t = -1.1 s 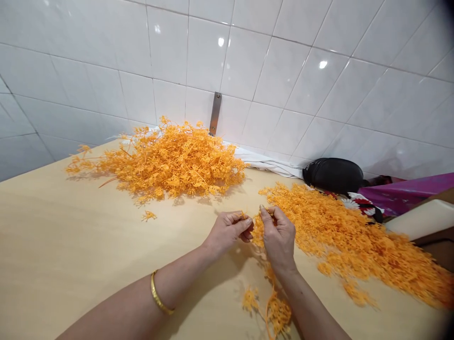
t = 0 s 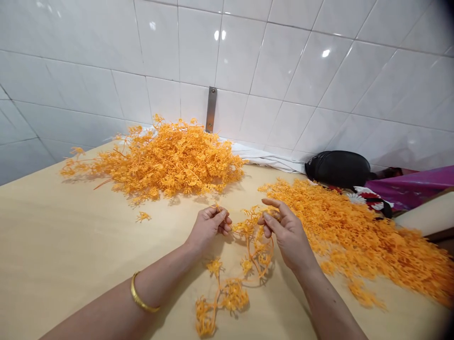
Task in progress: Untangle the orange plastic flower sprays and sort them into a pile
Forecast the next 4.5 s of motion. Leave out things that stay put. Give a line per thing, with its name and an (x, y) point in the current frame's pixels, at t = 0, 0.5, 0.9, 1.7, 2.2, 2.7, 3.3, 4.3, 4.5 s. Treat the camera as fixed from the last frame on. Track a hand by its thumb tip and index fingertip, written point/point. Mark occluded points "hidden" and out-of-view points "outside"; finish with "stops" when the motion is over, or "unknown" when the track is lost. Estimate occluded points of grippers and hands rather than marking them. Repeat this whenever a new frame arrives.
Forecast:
orange plastic flower spray: (241, 264) (232, 271) (236, 271) (247, 264) (242, 258) (222, 264) (217, 257) (223, 277) (223, 279)
left hand: (230, 210)/(229, 218) (229, 210)/(229, 219) (243, 230)/(241, 231) (237, 223)/(231, 231) (228, 216)/(226, 214) (225, 211)/(222, 214) (221, 212)/(218, 206) (241, 229)/(239, 233) (243, 226)/(239, 230)
right hand: (266, 212)/(263, 203) (238, 232)/(231, 229) (247, 219)/(249, 229) (326, 202)/(332, 204) (256, 218)/(257, 203) (241, 229)/(234, 222) (257, 218)/(255, 219) (246, 218)/(248, 226) (249, 213)/(253, 223)

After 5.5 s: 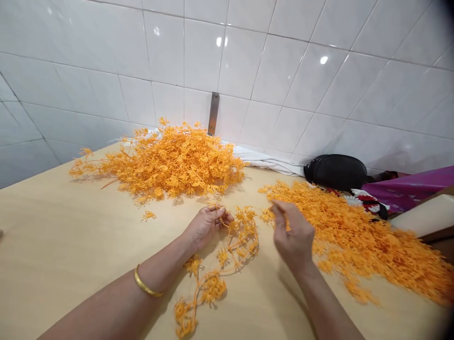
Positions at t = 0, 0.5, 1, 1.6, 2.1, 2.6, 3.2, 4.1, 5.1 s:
left hand: (226, 209)/(224, 212) (225, 205)/(220, 210) (223, 202)/(225, 210) (242, 218)/(241, 222) (234, 214)/(232, 214) (237, 217)/(233, 221) (242, 223)/(234, 231) (247, 231)/(245, 239) (244, 225)/(240, 238)
right hand: (275, 214)/(269, 205) (238, 229)/(244, 208) (244, 226)/(242, 228) (244, 223)/(240, 225) (236, 221)/(235, 215) (241, 223)/(242, 224) (244, 218)/(239, 221) (255, 214)/(250, 209) (309, 197)/(300, 205)

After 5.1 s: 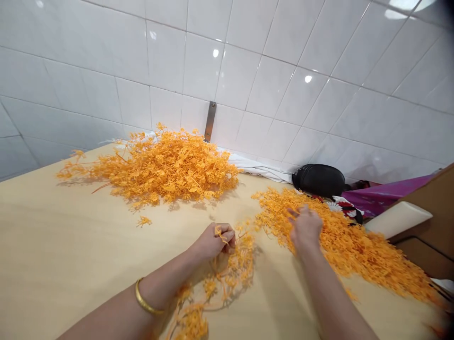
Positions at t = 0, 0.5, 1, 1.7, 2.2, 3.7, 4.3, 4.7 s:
orange plastic flower spray: (221, 276) (218, 273) (219, 265) (219, 261) (215, 260) (225, 258) (217, 262) (217, 264)
left hand: (240, 231)/(237, 243) (232, 226)/(225, 227) (225, 224)/(224, 213) (231, 217)/(228, 217) (228, 224)/(227, 222) (235, 225)/(226, 235) (234, 225)/(223, 234) (236, 227)/(235, 234)
right hand: (298, 204)/(290, 211) (312, 226)/(317, 237) (296, 223)/(289, 215) (239, 218)/(243, 227) (242, 218)/(242, 213) (270, 206)/(271, 213) (237, 221)/(236, 226) (243, 212)/(244, 221)

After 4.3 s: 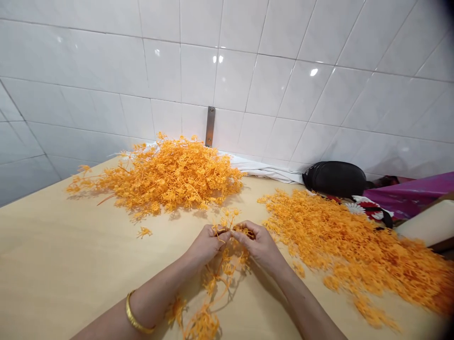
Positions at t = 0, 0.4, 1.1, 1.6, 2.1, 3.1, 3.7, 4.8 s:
orange plastic flower spray: (216, 276) (217, 278) (215, 280) (214, 281) (219, 282) (232, 291) (219, 291) (207, 296)
left hand: (235, 234)/(224, 244) (237, 236)/(237, 244) (236, 240)/(238, 244) (235, 243)/(237, 249) (242, 240)/(238, 248) (242, 256)/(227, 262) unknown
right hand: (238, 229)/(238, 234) (246, 219)/(247, 229) (271, 218)/(267, 214) (262, 216)/(262, 228) (271, 219)/(274, 227) (291, 212)/(288, 216) (237, 233)/(241, 241) (244, 293)/(239, 281)

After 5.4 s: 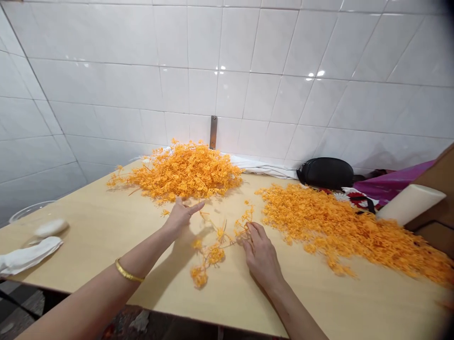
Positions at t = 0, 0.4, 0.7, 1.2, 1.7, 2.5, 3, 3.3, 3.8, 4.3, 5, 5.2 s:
orange plastic flower spray: (220, 247) (227, 230) (223, 226) (224, 223) (218, 226) (214, 224) (213, 228) stops
left hand: (203, 200)/(191, 197) (256, 227)/(257, 233) (254, 217)/(251, 222) (249, 213)/(245, 219) (248, 222)/(248, 230) (244, 214)/(243, 220) (243, 212)/(242, 215) (248, 215)/(243, 220) (248, 216)/(244, 220) (241, 210)/(238, 210) (245, 214)/(241, 215) (243, 215)/(240, 209)
right hand: (249, 240)/(246, 225) (252, 245)/(246, 228) (250, 253)/(238, 229) (251, 202)/(251, 212) (279, 198)/(278, 199) (278, 199)/(280, 202) (244, 213)/(243, 215) (251, 208)/(252, 216) (283, 196)/(283, 203) (242, 216)/(240, 216) (296, 201)/(292, 204) (285, 206)/(287, 201)

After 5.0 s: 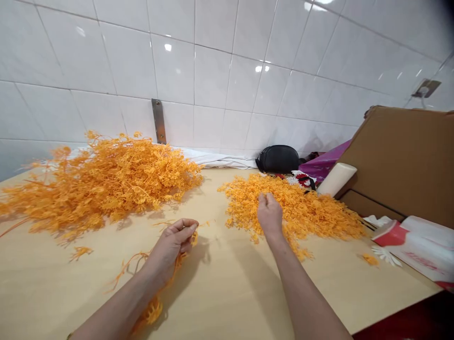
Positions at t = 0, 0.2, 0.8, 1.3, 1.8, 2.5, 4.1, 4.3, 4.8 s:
orange plastic flower spray: (157, 266) (160, 265) (157, 261) (171, 248) (175, 254) (180, 261) (175, 275) (163, 283) (165, 296)
left hand: (203, 227)/(199, 227) (201, 228)/(198, 220) (200, 232)/(202, 223) (211, 224)/(216, 216) (204, 248)/(204, 243) (204, 227)/(200, 231) (205, 236)/(203, 247) (198, 240)/(195, 252) (198, 262)/(195, 278)
right hand: (258, 196)/(254, 199) (248, 204)/(250, 197) (217, 218)/(218, 225) (221, 210)/(222, 224) (217, 212)/(218, 222) (214, 215)/(219, 225) (200, 231)/(207, 235) (202, 240)/(205, 239) (229, 234)/(228, 242)

